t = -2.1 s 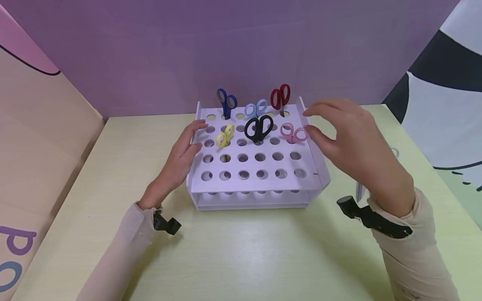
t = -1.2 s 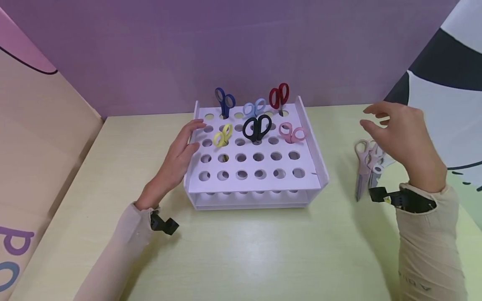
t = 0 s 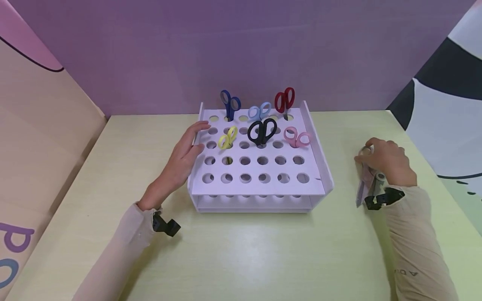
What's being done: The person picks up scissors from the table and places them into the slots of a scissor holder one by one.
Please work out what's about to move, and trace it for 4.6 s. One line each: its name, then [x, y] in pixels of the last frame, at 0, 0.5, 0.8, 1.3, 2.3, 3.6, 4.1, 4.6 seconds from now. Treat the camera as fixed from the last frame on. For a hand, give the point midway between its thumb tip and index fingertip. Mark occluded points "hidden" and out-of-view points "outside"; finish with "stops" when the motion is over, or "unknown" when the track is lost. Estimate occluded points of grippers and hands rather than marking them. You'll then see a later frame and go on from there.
large pale pink scissors: [365, 176] [366, 176] [367, 175] [366, 168] [370, 144] [380, 125] [397, 115] [388, 123]
right hand: [366, 152] [370, 151] [372, 149] [370, 139] [378, 114] [401, 92] [429, 93] [408, 110]

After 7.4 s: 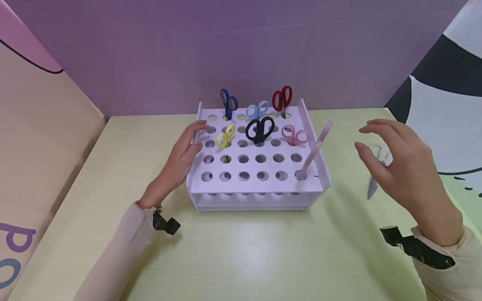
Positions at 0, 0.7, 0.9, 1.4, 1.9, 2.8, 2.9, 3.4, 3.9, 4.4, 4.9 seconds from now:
white kitchen scissors: [376, 173] [376, 173] [376, 173] [378, 171] [381, 171] [389, 179] [388, 178] [386, 171] [386, 163] [385, 159] [382, 154]
right hand: [365, 140] [393, 126] [386, 132] [378, 153] [381, 156] [384, 162] [384, 161] [388, 149] [392, 136] [395, 135] [395, 130]

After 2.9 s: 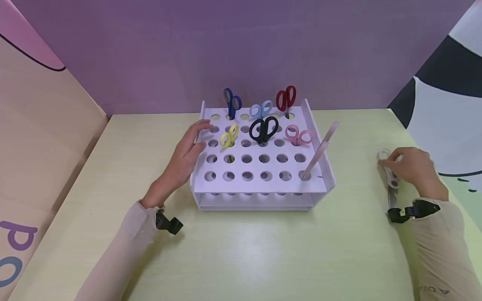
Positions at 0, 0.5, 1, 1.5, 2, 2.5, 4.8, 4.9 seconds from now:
white kitchen scissors: [392, 179] [390, 173] [391, 165] [389, 160] [387, 156] [389, 146] [311, 144] [296, 144]
right hand: [388, 162] [392, 150] [396, 137] [399, 136] [399, 131] [403, 122] [322, 139] [309, 139]

